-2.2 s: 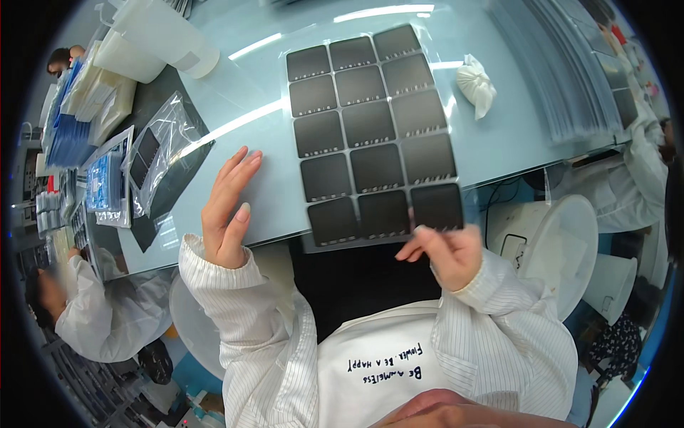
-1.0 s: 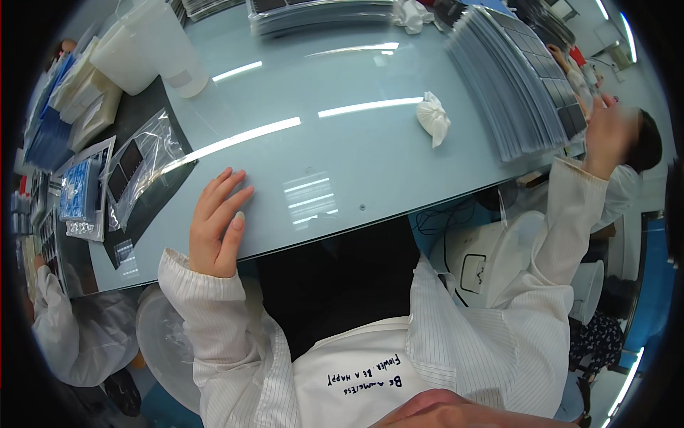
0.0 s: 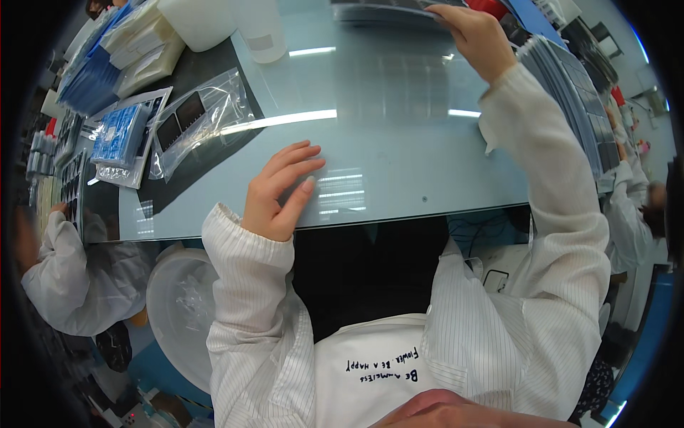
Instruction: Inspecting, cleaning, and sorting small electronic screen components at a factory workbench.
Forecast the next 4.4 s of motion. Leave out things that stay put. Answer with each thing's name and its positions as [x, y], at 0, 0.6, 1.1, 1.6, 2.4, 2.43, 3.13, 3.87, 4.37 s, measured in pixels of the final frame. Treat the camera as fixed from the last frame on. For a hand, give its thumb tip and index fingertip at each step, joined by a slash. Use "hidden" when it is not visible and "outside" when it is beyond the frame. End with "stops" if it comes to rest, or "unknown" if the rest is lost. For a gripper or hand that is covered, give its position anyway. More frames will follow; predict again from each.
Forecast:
clear sheet of dark screen panels: [393, 7] [379, 231] [378, 225] [412, 247] [408, 270] [407, 270] [385, 279] [394, 267] [399, 271]
single dark screen panel: hidden [356, 303] [338, 274] hidden hidden hidden hidden hidden hidden
left hand: [308, 184]/[319, 162] [308, 182]/[293, 132] [299, 178]/[288, 143] [309, 227]/[309, 191] [301, 243]/[287, 206] [298, 243]/[285, 207] [260, 242]/[245, 205] [273, 256]/[283, 231] [280, 256]/[265, 203]
right hand: [442, 14]/[433, 6] [434, 228]/[416, 223] [466, 171]/[457, 157] [489, 191]/[483, 195] [493, 208]/[488, 216] [493, 209]/[487, 216] [486, 226]/[477, 204] [515, 198]/[510, 179] [518, 192]/[508, 170]

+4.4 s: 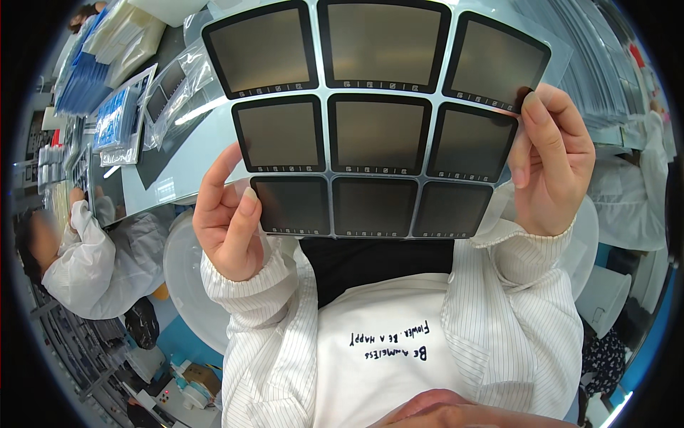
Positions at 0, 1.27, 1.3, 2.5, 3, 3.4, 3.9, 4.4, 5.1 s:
clear sheet of dark screen panels: [374, 205] [444, 147] [441, 146] [366, 138] [336, 103] [339, 59] [360, 61] [416, 57] [473, 11]
single dark screen panel: hidden [339, 249] [338, 250] [285, 245] [269, 231] [264, 216] [278, 220] [318, 215] [348, 156]
left hand: [249, 196]/[233, 143] [320, 215]/[297, 146] [319, 215]/[295, 145] [247, 209]/[218, 147] [218, 195]/[198, 143] [218, 196]/[206, 150] [233, 199]/[223, 153] [275, 202]/[263, 150] [288, 166]/[264, 91]
right hand: [536, 111]/[520, 82] [599, 94]/[584, 63] [598, 94]/[582, 61] [557, 54]/[531, 17] outside unknown

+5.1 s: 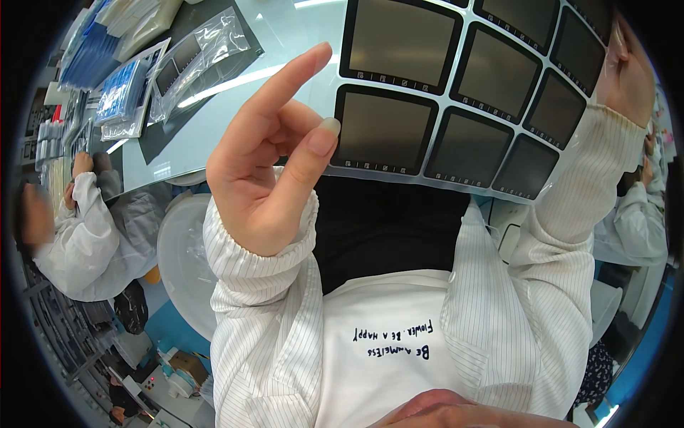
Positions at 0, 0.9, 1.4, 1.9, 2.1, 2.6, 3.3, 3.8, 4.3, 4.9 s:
clear sheet of dark screen panels: [515, 13] [424, 8] [360, 47] [370, 67] [362, 73] [362, 70] [361, 73] [367, 78] [370, 79] [370, 83]
single dark screen panel: [385, 131] [302, 118] [378, 206] [326, 167] [316, 162] [291, 239] hidden hidden hidden hidden
left hand: [322, 135]/[307, 55] [260, 120]/[279, 125] [368, 255]/[365, 258] [319, 180]/[311, 159] [305, 172]/[292, 142] [281, 221]/[278, 223] [298, 183]/[303, 161] [345, 190]/[351, 193] [349, 194]/[351, 199] [329, 184]/[344, 167]

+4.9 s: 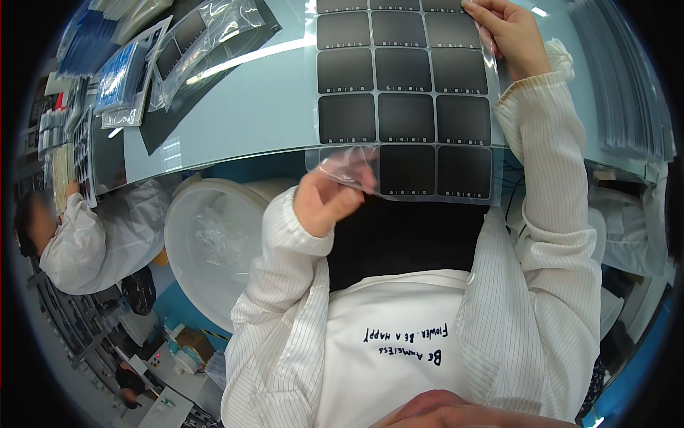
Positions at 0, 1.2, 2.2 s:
clear sheet of dark screen panels: [403, 71] [417, 104] [419, 94]
left hand: [352, 182]/[368, 162] [335, 135]/[400, 161] [377, 189]/[383, 166]
right hand: [469, 4]/[469, 12] [450, 15]/[451, 23] [442, 10]/[441, 15]

